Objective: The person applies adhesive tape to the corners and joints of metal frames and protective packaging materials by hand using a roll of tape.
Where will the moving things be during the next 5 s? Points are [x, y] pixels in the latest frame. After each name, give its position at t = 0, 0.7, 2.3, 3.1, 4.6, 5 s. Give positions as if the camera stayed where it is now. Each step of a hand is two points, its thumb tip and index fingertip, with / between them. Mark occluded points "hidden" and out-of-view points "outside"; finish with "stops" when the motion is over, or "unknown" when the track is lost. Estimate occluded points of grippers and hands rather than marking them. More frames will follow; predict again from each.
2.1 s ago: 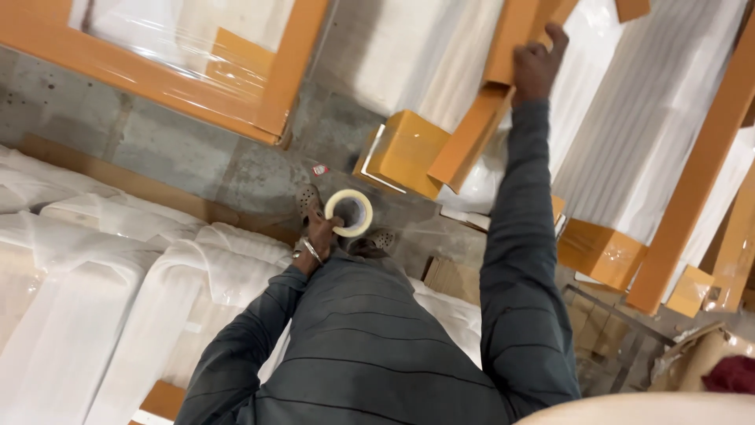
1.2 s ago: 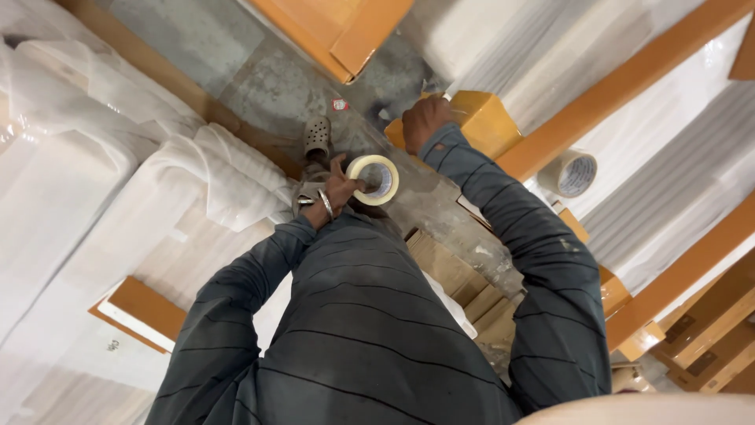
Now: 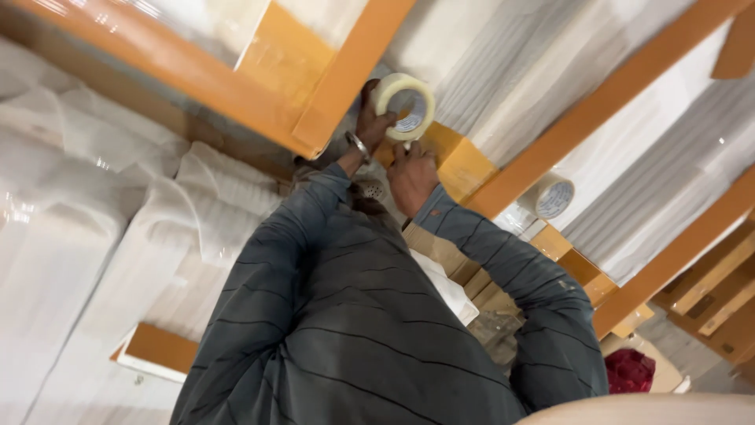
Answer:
yellowish tape roll: [403, 106] [453, 48] hidden hidden hidden hidden
long orange edge protector: [602, 104] [602, 104] [602, 104] [602, 104] [558, 123] [569, 103]
left hand: [391, 118]/[380, 82] [448, 43]/outside [371, 114]/[375, 127] [366, 131]/[373, 109] [417, 169]/[424, 137] [419, 159]/[425, 126]
right hand: [401, 183]/[402, 172] [540, 4]/[558, 4] [494, 11]/[510, 4] [363, 152]/[382, 115] [475, 164]/[513, 165] [487, 161]/[527, 151]

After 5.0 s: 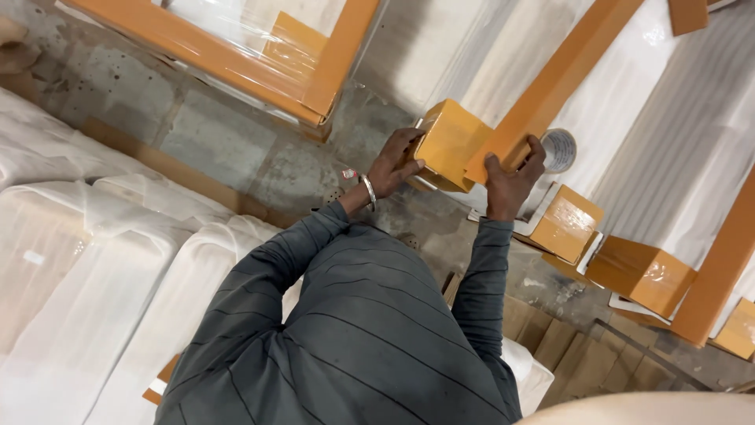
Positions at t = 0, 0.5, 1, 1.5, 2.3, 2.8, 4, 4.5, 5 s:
long orange edge protector: [554, 80] [541, 88] [490, 75] [469, 75] [467, 76] [464, 77] [442, 65] stops
long orange edge protector: hidden hidden [540, 88] [540, 88] [540, 88] [540, 88] [518, 118] [577, 138] [734, 186]
left hand: [420, 163]/[420, 135] [409, 162]/[411, 134] [405, 162]/[407, 132] [406, 161]/[411, 128] [413, 114]/[418, 122] [409, 107]/[413, 119] [449, 154]/[445, 135] [500, 139]/[494, 113] [582, 212]/[596, 164]
right hand: [492, 156]/[530, 137] [482, 159]/[525, 134] [445, 139]/[479, 106] [429, 132]/[467, 99] [428, 130]/[465, 98] [427, 125]/[462, 96] [472, 163]/[505, 141] [455, 168]/[515, 138] [564, 229]/[594, 197]

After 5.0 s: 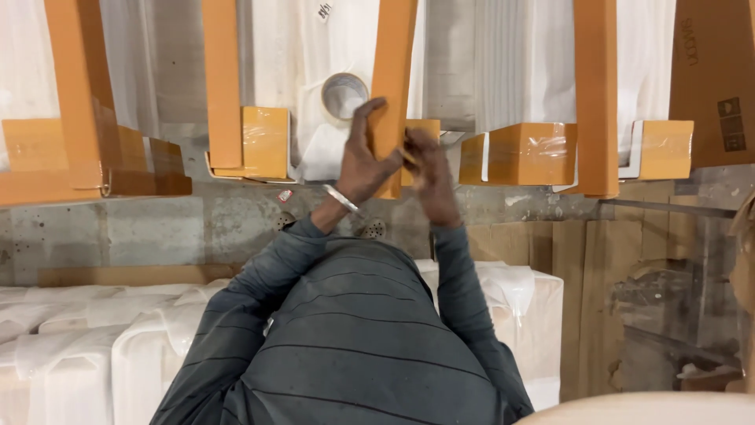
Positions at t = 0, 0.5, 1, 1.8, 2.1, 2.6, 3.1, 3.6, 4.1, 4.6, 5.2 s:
long orange edge protector: [392, 83] [341, 17] [277, 22] [394, 102] [399, 108] [398, 103] [404, 113] [411, 114] [408, 86] [404, 64] [385, 19]
left hand: [399, 153]/[381, 102] [347, 200]/[324, 158] [332, 196]/[302, 158] [399, 131]/[385, 104] [402, 129]/[386, 101] [401, 132]/[388, 103] [404, 129]/[393, 97] [409, 135]/[399, 103] [408, 139]/[398, 101] [409, 141]/[401, 103] outside
right hand: [400, 176]/[416, 130] outside outside [385, 187]/[402, 154] [381, 189]/[401, 154] [380, 195]/[396, 169] [375, 190]/[393, 155] [371, 187]/[395, 152] [376, 191]/[398, 144] [407, 167]/[412, 138] [402, 132]/[416, 115]

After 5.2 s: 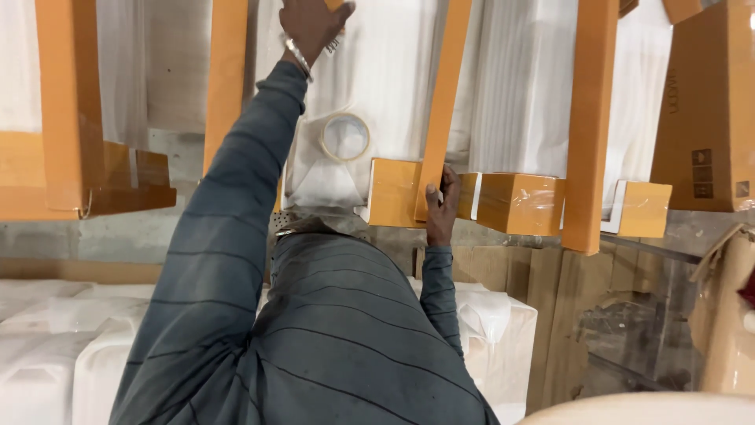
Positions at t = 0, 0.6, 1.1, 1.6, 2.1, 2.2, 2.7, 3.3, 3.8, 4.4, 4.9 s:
clear tape roll: [344, 137] [344, 137] [344, 137] [344, 137] [344, 137] [344, 137] [344, 137] [344, 137] [344, 137] [344, 137] [362, 141]
long orange edge protector: [225, 77] [225, 77] [225, 77] [238, 97] [241, 135] [240, 159] [238, 178] stops
long orange edge protector: [444, 104] [481, 35] stops
short orange edge protector: [330, 5] [344, 45] [344, 97] [340, 219] [335, 207] [338, 213] [336, 218] [333, 226] [331, 224] [374, 194] [374, 194]
left hand: [345, 6]/outside [335, 89]/[310, 40] [313, 193]/[292, 167] [260, 117]/[228, 105] [259, 126]/[241, 129] [269, 131]/[248, 124] [451, 200]/[453, 178] [265, 244]/[213, 208] [256, 228]/[219, 216] [268, 219]/[225, 197] [346, 170]/[315, 148]
right hand: [432, 184]/[443, 165] [418, 158]/[447, 138] [332, 173]/[355, 112] [368, 255]/[354, 209] [351, 229]/[336, 204] [353, 234]/[348, 214] [415, 245]/[420, 235] [418, 238]/[461, 194] [416, 245]/[454, 209] [381, 189]/[390, 155] [374, 172]/[368, 152]

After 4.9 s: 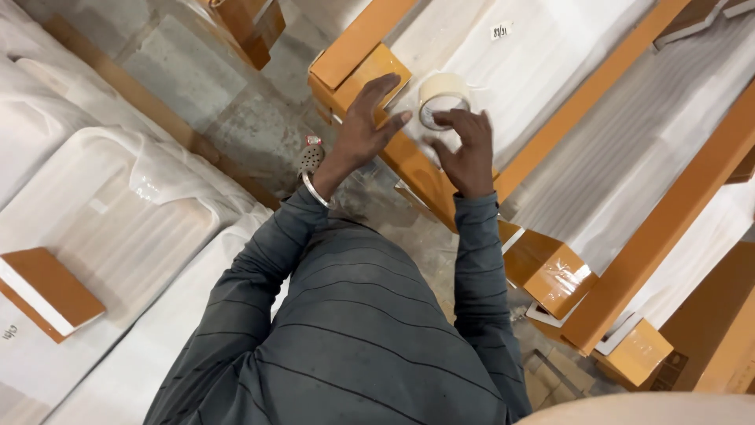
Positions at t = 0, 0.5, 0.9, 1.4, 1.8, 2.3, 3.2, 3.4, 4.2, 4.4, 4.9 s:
clear tape roll: [444, 102] [465, 97] [435, 114] [409, 141] [365, 106] [448, 172] [465, 235] [460, 233] [447, 264] [444, 271] [437, 287]
left hand: [409, 117]/[396, 80] [419, 126]/[411, 91] [425, 125]/[428, 113] [308, 40]/[310, 49] [316, 88]/[306, 74] [278, 61]/[290, 44] [268, 21]/[259, 16] [389, 117]/[391, 95] [441, 218]/[441, 211] [440, 217]/[440, 211] [482, 280]/[505, 268]
right hand: [427, 139]/[436, 118] [449, 117]/[453, 107] [419, 139]/[419, 129] [404, 152]/[404, 138] [356, 100]/[364, 109] [444, 171]/[454, 160] [476, 223]/[473, 232] [472, 219]/[471, 225] [424, 219]/[432, 213] [422, 216]/[428, 211] [443, 276]/[441, 274]

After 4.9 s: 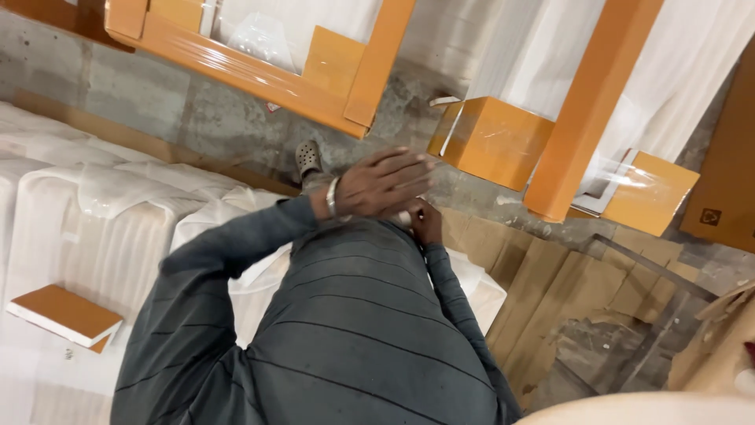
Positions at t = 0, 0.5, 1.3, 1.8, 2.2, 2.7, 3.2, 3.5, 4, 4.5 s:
clear tape roll: [405, 217] [366, 188] [223, 121] [229, 120] [429, 129] [403, 80] [400, 58] outside outside outside
left hand: [410, 192]/[425, 169] [354, 173]/[347, 141] [169, 12]/outside [131, 42]/[165, 19] [75, 45]/[131, 12] [239, 72]/[186, 55] [413, 123]/[391, 89] [421, 50]/[407, 5] [427, 7]/[424, 2] [400, 86]/[377, 78]
right hand: [406, 205]/[406, 203] [369, 193]/[364, 176] [227, 162]/[204, 149] [236, 160]/[207, 142] [392, 159]/[399, 152] [381, 113]/[381, 107] [418, 81]/[394, 82] [432, 12]/outside [442, 11]/[442, 8] outside

